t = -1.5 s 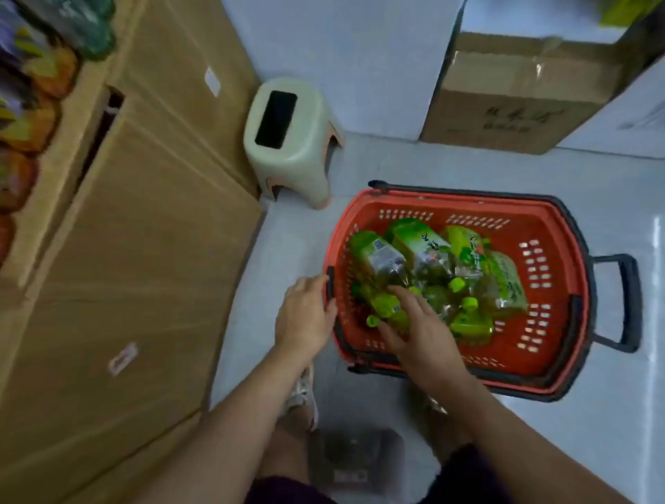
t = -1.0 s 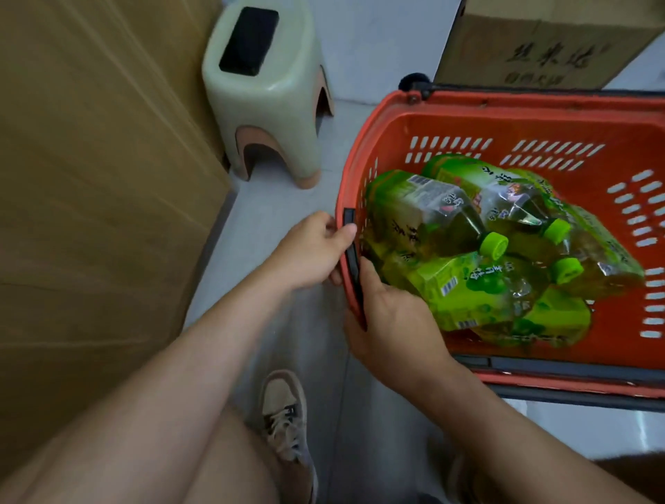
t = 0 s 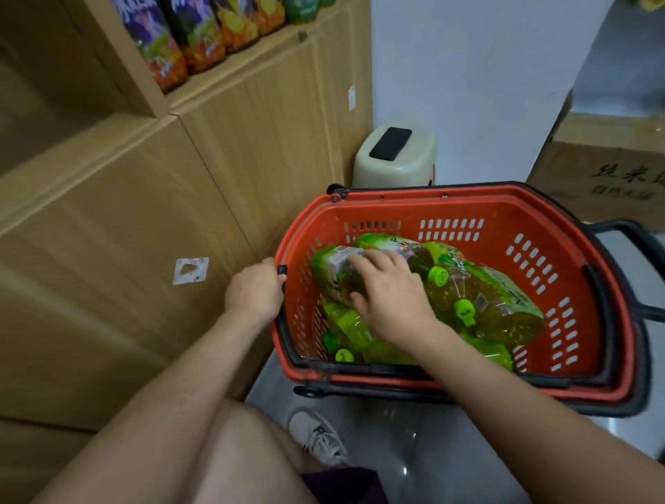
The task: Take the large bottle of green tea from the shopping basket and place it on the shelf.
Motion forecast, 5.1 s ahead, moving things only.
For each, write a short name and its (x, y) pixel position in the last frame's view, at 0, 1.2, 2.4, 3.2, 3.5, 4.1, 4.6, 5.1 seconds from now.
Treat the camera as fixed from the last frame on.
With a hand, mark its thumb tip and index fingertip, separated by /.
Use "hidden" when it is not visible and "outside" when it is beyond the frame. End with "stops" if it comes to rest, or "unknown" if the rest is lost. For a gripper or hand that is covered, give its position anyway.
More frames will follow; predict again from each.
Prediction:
red shopping basket: (457, 293) (413, 295) stops
green tea bottle with green and white label: (395, 250) (383, 242) (343, 300) (106, 183) outside outside outside outside
green plum tea bottle: hidden (408, 274) (412, 272) (284, 116) (63, 77) outside outside outside
green tea bottle with green and white label: (341, 272) (296, 272) (296, 272) (296, 272) (296, 272) (296, 272) (296, 272) (311, 261)
left hand: (284, 270)/(273, 274) (391, 263)/(380, 207) (349, 260)/(304, 261) (103, 138)/outside outside outside outside (315, 275)/(294, 250)
right hand: (352, 291)/(350, 252) (376, 227)/(383, 215) (422, 271)/(427, 261) outside outside outside (112, 168)/(83, 144) (375, 271)/(374, 243)

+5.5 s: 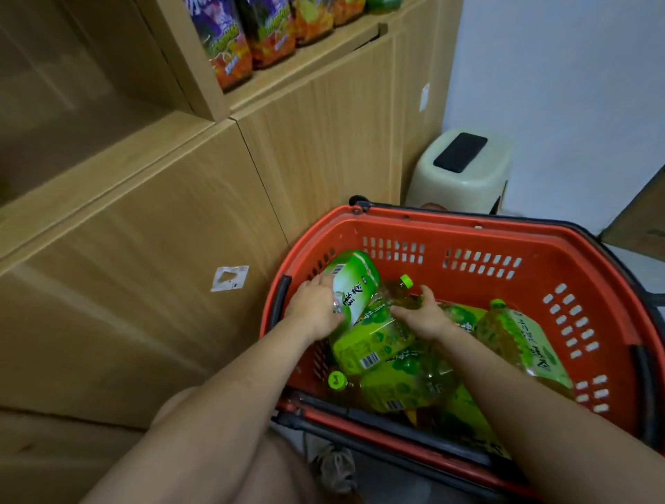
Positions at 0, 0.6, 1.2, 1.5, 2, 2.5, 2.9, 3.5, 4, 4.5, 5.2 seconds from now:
green tea bottle with green and white label: (350, 288) (357, 286) (350, 289) (220, 189) outside outside outside stops
green plum tea bottle: (374, 338) (378, 341) (428, 304) (383, 182) (62, 130) (56, 111) (61, 106) (44, 108) stops
green plum tea bottle: (403, 381) (403, 381) (403, 381) (403, 381) (403, 381) (403, 381) (403, 381) (403, 381) (436, 387) (405, 353) (28, 144)
green grape tea bottle with pale label: (523, 348) (523, 348) (523, 348) (523, 348) (523, 348) (523, 348) (523, 348) (523, 348) (521, 352) (498, 351) (342, 163)
left hand: (346, 314)/(330, 274) (372, 310)/(339, 275) (357, 289)/(339, 292) (216, 210)/(198, 192) outside (3, 209)/outside (43, 178)/(10, 101) (392, 281)/(401, 277) (494, 383)/(491, 340) (441, 304)/(425, 284) outside
right hand: (392, 305)/(422, 285) (410, 318)/(418, 309) (420, 275)/(433, 267) (383, 98)/(416, 95) outside outside (67, 216)/(27, 140) (479, 306)/(472, 290) (499, 355)/(524, 313) (472, 347)/(502, 308) (334, 204)/(347, 107)

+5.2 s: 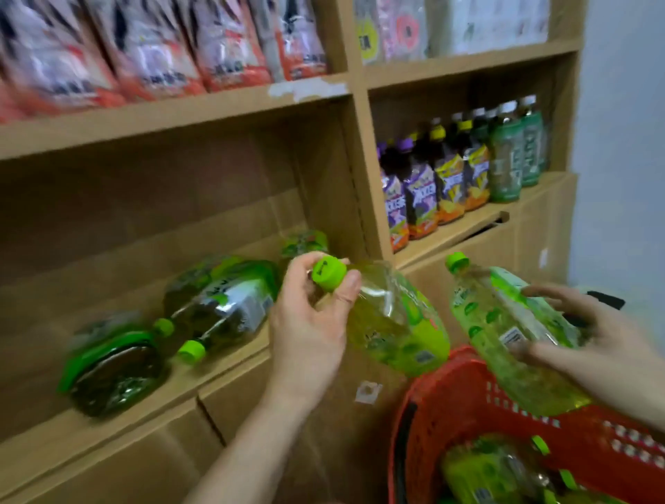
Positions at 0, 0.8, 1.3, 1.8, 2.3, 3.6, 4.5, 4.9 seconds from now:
green tea bottle with green and white label: (112, 366) (112, 366) (112, 366) (112, 366) (112, 366) (111, 358) (27, 377) (8, 393)
green tea bottle with green and white label: (233, 307) (233, 307) (233, 307) (233, 307) (233, 307) (205, 312) (135, 332) (118, 339)
green plum tea bottle: (390, 317) (232, 234) (217, 233) (169, 287) stops
green grape tea bottle with pale label: (514, 338) (299, 231) (324, 234) (369, 286) (342, 273) (324, 269) stops
left hand: (361, 272)/(342, 264) (221, 247)/(235, 223) (256, 259)/(257, 217) (365, 319)/(321, 251) (326, 292)/(310, 264) (138, 353)/(112, 327) (33, 377)/outside (36, 409)/outside
right hand: (502, 357)/(506, 298) (276, 222)/(293, 205) (307, 236)/(303, 197) (325, 256)/(329, 236) (310, 290)/(312, 254) (156, 403)/(148, 352) (76, 265)/(85, 261) (62, 274)/(104, 271)

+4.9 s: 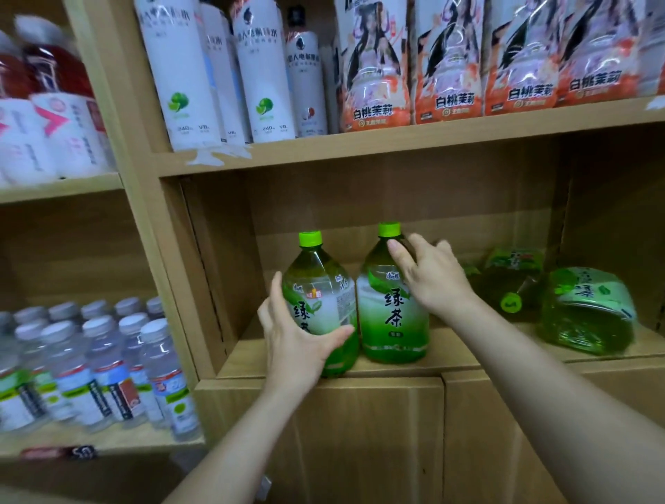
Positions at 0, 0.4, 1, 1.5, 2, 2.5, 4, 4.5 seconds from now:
green tea bottle with green and white label: (319, 309) (294, 302) (295, 301) (292, 302) (289, 278) (280, 263) (287, 256) (287, 256)
green plum tea bottle: (412, 281) (412, 281) (412, 281) (412, 281) hidden hidden (394, 281) (393, 293)
green tea bottle with green and white label: (393, 301) (365, 302) (363, 298) (342, 289) (363, 290) (351, 285) (269, 277) (265, 277)
left hand: (352, 330)/(282, 270) (327, 314)/(261, 259) (315, 308)/(301, 257) (310, 322)/(298, 257) (313, 287)/(288, 239) (296, 273)/(277, 230) (283, 286)/(275, 243) (396, 334)/(386, 264)
right hand: (391, 240)/(400, 245) (350, 271)/(367, 240) (393, 260)/(390, 253) (339, 286)/(350, 241) (354, 290)/(368, 239) (354, 282)/(360, 237) (403, 316)/(398, 277) (382, 304)/(378, 273)

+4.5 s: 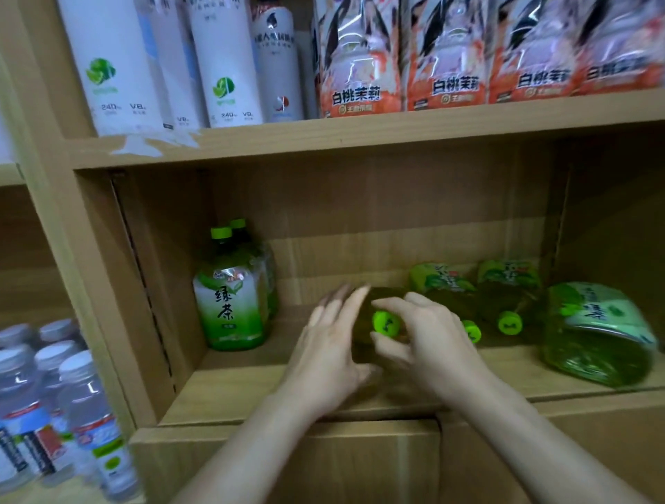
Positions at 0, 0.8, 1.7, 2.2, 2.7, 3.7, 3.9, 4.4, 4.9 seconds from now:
green plum tea bottle: (379, 317) (356, 296) (346, 265) (349, 261) (342, 263) (331, 265) stops
green plum tea bottle: (445, 291) (445, 291) (439, 299) (423, 280) (400, 270) (381, 262) (381, 262) (388, 258) (388, 258)
green grape tea bottle with pale label: (597, 335) (597, 335) (597, 335) (597, 335) (597, 335) (597, 335) (597, 335) (593, 314) (603, 312)
left hand: (384, 367)/(371, 281) (355, 304)/(344, 249) (344, 289)/(344, 242) (434, 286)/(405, 239) (340, 287)/(326, 251) (340, 311)/(337, 266) (335, 314)/(336, 267) (507, 331)/(493, 296) (525, 332)/(521, 321)
right hand: (367, 332)/(362, 293) (377, 323)/(382, 251) (445, 324)/(440, 273) (413, 251)/(426, 256) (400, 291)/(425, 235) (381, 297)/(374, 252) (386, 299)/(377, 248) (538, 334)/(550, 291) (565, 338)/(564, 286)

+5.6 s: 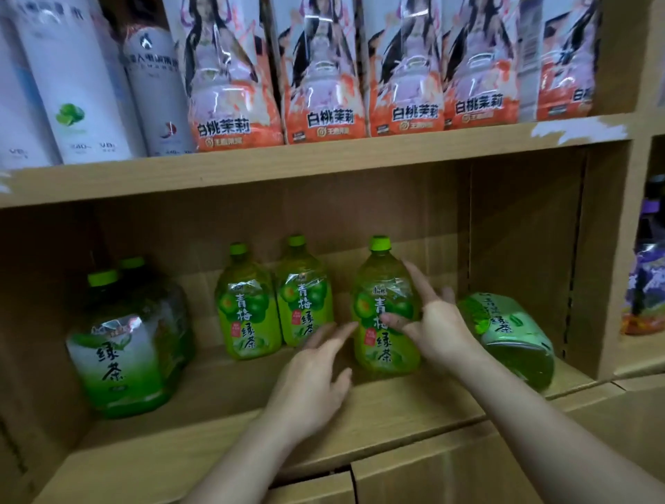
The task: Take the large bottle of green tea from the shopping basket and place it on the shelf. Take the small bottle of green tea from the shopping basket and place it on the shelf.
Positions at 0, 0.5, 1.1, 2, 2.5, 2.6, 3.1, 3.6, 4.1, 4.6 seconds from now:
green plum tea bottle: (386, 312) (360, 293) (353, 283) (354, 284) (354, 284) (354, 284) (354, 284) (354, 284) (354, 284) hidden
green grape tea bottle with pale label: (506, 338) (506, 338) (506, 338) (456, 375) (338, 353) (316, 361) (236, 349) (230, 330) (234, 359) hidden
left hand: (353, 368)/(362, 315) (266, 350)/(294, 299) (333, 321)/(353, 292) (449, 346)/(431, 378) (337, 408)/(304, 335) (311, 418)/(283, 349) (245, 363)/(198, 329) (242, 343)/(225, 292) (394, 436)/(441, 426) outside
right hand: (381, 316)/(403, 258) (368, 309)/(374, 262) (364, 316)/(359, 261) (427, 394)/(467, 324) (327, 433)/(369, 346) (327, 432)/(359, 350) (269, 409)/(276, 337) (307, 396)/(297, 349) outside unknown

